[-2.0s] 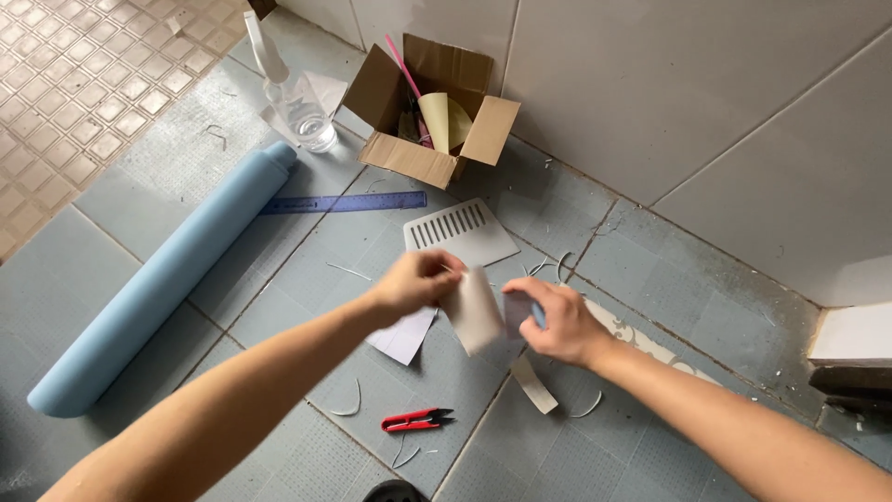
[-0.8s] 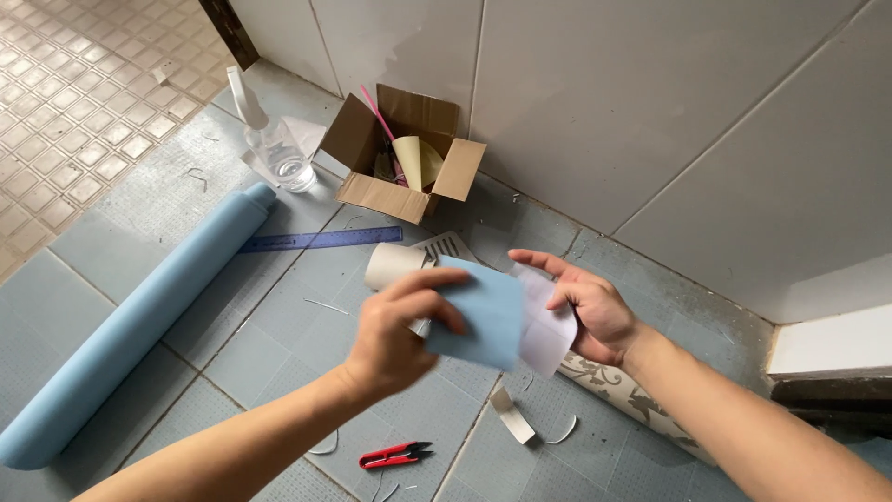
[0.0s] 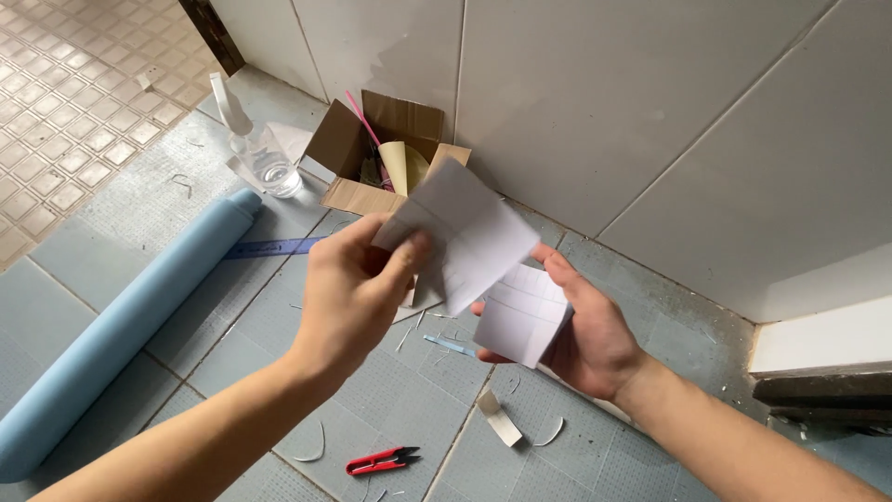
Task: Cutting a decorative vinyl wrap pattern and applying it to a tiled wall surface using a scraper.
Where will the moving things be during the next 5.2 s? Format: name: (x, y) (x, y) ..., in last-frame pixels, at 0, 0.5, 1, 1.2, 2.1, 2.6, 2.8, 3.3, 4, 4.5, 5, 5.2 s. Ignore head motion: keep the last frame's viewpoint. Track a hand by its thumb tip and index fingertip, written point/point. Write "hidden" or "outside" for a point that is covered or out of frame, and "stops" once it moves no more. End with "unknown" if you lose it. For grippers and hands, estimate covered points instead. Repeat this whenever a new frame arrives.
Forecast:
blue vinyl square with white grid backing: (457, 234) (520, 313) (489, 272) (469, 270) (487, 276) (494, 273) (496, 277) (497, 285) (502, 279) (500, 275) stops
blue vinyl square with white grid backing: (523, 315) (535, 321) (550, 328) (532, 261) hidden hidden hidden hidden hidden hidden hidden hidden
left hand: (431, 261)/(437, 247) (493, 336)/(474, 311) (461, 293)/(455, 284) (438, 281)/(435, 270) (445, 279)/(423, 248) (440, 277)/(440, 268) (442, 281)/(441, 274) (445, 296)/(442, 288) (443, 288)/(439, 282) (436, 281)/(436, 264) (437, 277)/(438, 267) (437, 270)/(441, 269)
right hand: (551, 257)/(504, 235) (533, 312)/(502, 222) (565, 253)/(498, 240) (553, 256)/(520, 252) (522, 278)/(487, 265) (543, 264)/(505, 264) (544, 263)/(503, 261) (541, 280)/(539, 209) (532, 301)/(528, 249) (538, 319)/(533, 265) (539, 325)/(522, 262) (538, 321)/(519, 251)

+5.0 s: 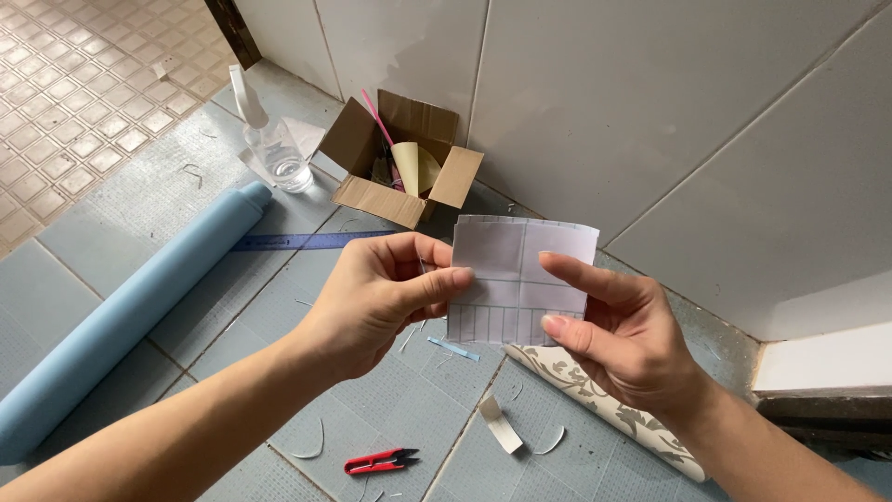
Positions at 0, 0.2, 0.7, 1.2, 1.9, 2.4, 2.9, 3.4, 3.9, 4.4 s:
blue vinyl square with white grid backing: (520, 280) (521, 279) (519, 286) (526, 258) (467, 241) (467, 254) (502, 260) (549, 295) (538, 298) (530, 286)
red thread snips: (381, 462) (381, 462) (381, 462) (381, 462) hidden hidden hidden (447, 363) (460, 332) (456, 317)
left hand: (459, 282)/(459, 273) (459, 276)/(462, 275) (470, 289)/(466, 290) (496, 291)/(486, 288) (430, 248)/(433, 259) (426, 265)/(434, 274) (404, 439)/(399, 449) (439, 377)/(453, 357) (452, 345)/(466, 338) (448, 328)/(461, 325)
right hand: (557, 336)/(545, 272) (557, 332)/(542, 261) (546, 286)/(551, 243) (541, 238)/(551, 205) (457, 240)/(461, 215) (454, 271)/(456, 221) (488, 284)/(499, 222) (532, 320)/(555, 257) (517, 319)/(542, 262) (512, 308)/(539, 252)

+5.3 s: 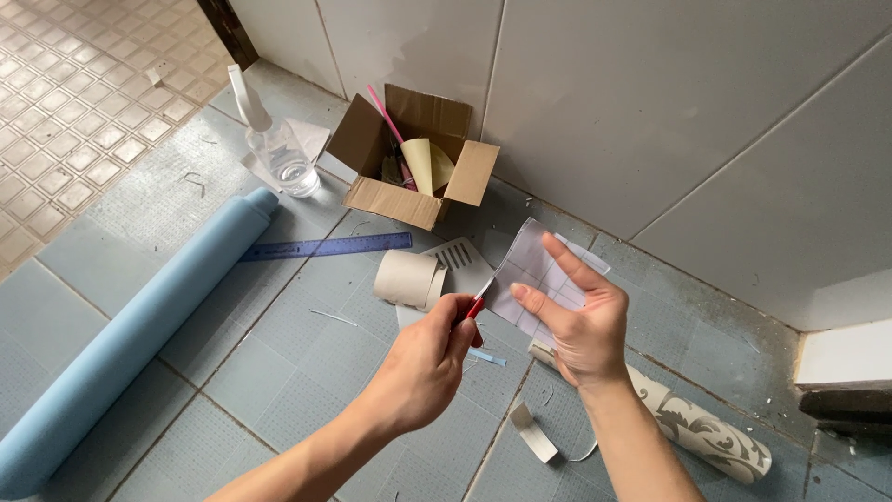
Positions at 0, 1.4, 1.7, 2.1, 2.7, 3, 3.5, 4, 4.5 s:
blue vinyl square with white grid backing: (544, 282) (478, 358) (496, 348) (502, 346) (500, 346) (497, 346) (487, 350) (484, 353) (482, 357)
red thread snips: (477, 304) (435, 358) (445, 346) (454, 343) (450, 340) (450, 339) (448, 331) (447, 328) (449, 322)
left hand: (471, 319)/(481, 317) (431, 371)/(441, 365) (441, 361)/(451, 348) (449, 355)/(460, 344) (448, 353)/(458, 347) (444, 353)/(454, 346) (442, 348)/(453, 335) (443, 342)/(453, 332) (445, 339)/(452, 322)
right hand: (522, 300)/(542, 240) (450, 366)/(480, 319) (481, 345)/(497, 315) (491, 339)/(507, 311) (488, 340)/(504, 312) (485, 343)/(500, 314) (465, 348)/(494, 316) (454, 349)/(484, 317) (453, 353)/(480, 320)

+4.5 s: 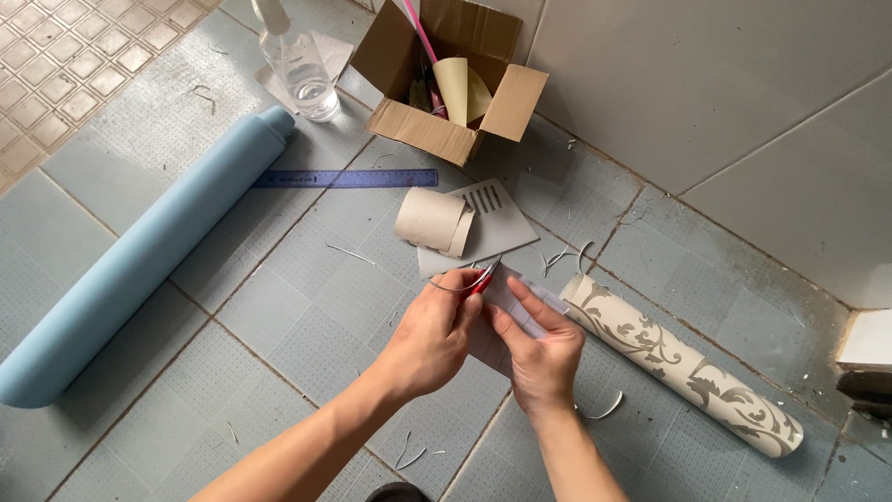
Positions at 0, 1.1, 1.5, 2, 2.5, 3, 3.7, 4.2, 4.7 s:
blue vinyl square with white grid backing: (510, 318) (535, 304) (626, 347) (550, 356) (556, 320) stops
blue vinyl square with white grid backing: hidden hidden (554, 361) (481, 355) (464, 381) (512, 363) (581, 396) (583, 393) (571, 384)
red thread snips: (484, 280) (393, 413) (393, 413) (393, 413) (393, 413) (393, 413) (393, 413) (393, 413) hidden
small beige vinyl strip: hidden (563, 402) (563, 402) (563, 402) hidden hidden (580, 344) (574, 362) (571, 366)
open cardboard box with supplies: (446, 81) (446, 81) (446, 81) (446, 81) (446, 81) (446, 81) (446, 81) (446, 81) (426, 99)
thin blue vinyl scrap: hidden hidden hidden hidden hidden hidden (525, 365) (485, 153) hidden
left hand: (476, 298)/(483, 279) (512, 282)/(505, 302) (605, 314)/(564, 328) (494, 332)/(499, 310) (483, 339)/(491, 324) (503, 378)/(505, 329) (509, 350)/(514, 327) (476, 173)/(479, 166) (420, 128)/(410, 111)
right hand: (480, 312)/(513, 279) (547, 299)/(576, 203) (662, 361)/(646, 362) (580, 374)/(567, 336) (576, 348)/(558, 347) (551, 372)/(557, 315) (604, 378)/(592, 371) (603, 372)/(595, 368) (605, 381)/(592, 379)

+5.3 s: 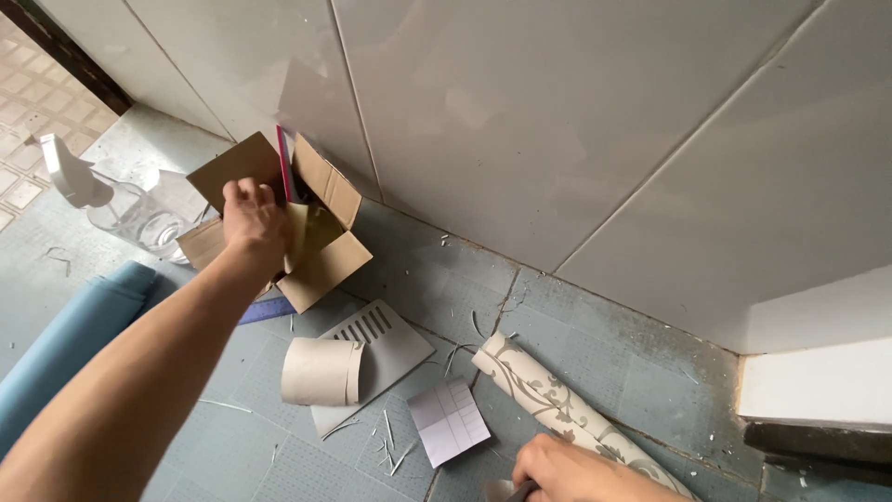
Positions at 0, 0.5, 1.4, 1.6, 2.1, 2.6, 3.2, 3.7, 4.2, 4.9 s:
blue vinyl square with white grid backing: (514, 453) (533, 411) (536, 403) (550, 459) (634, 436) (654, 445) (660, 433) (621, 413) (622, 412) outside
small beige vinyl strip: (499, 489) (500, 455) (503, 355) (477, 329) (409, 259) (395, 303) stops
open cardboard box with supplies: (279, 223) (270, 243) (270, 243) (270, 243) (270, 243) (270, 243) (270, 243) (270, 222) (280, 224) (254, 299)
left hand: (266, 233)/(256, 212) outside (504, 465)/(510, 453) (504, 471)/(518, 406) (394, 330)/(391, 298) (447, 469)/(497, 382) (283, 230)/(276, 225) (269, 209)/(267, 223) (277, 201)/(269, 193) outside
right hand: (529, 498)/(527, 490) (539, 416)/(529, 406) (538, 436)/(569, 370) (534, 472)/(578, 437) (641, 459)/(594, 418) (680, 467)/(654, 465) (679, 447)/(655, 449) (637, 419)/(628, 451) (639, 418)/(632, 451) outside/(558, 423)

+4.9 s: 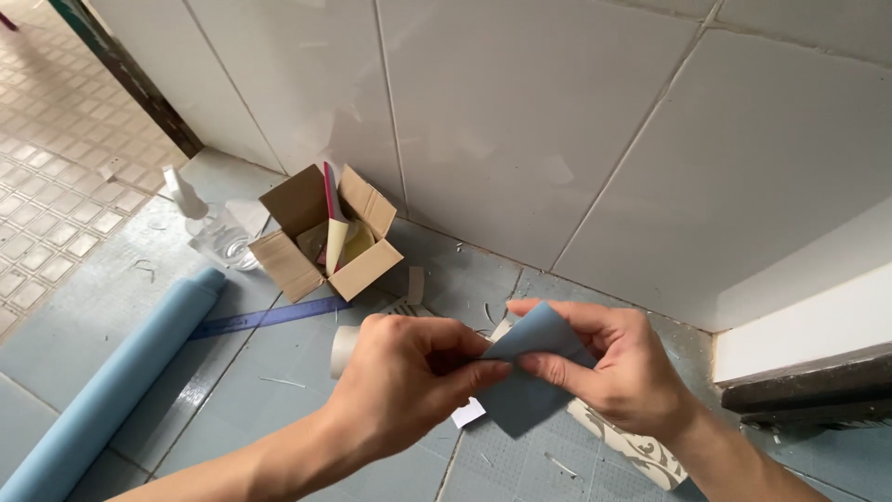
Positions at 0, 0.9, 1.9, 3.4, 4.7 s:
blue vinyl square with white grid backing: (530, 368) (506, 308) (484, 287) (511, 343) (496, 315)
left hand: (491, 372)/(486, 369) (543, 397)/(567, 355) (529, 387)/(540, 345) (532, 358)/(535, 348) (544, 374)/(550, 324)
right hand: (532, 366)/(520, 309) (581, 412)/(583, 372) (568, 386)/(548, 371) (558, 371)/(559, 378) (581, 369)/(559, 348)

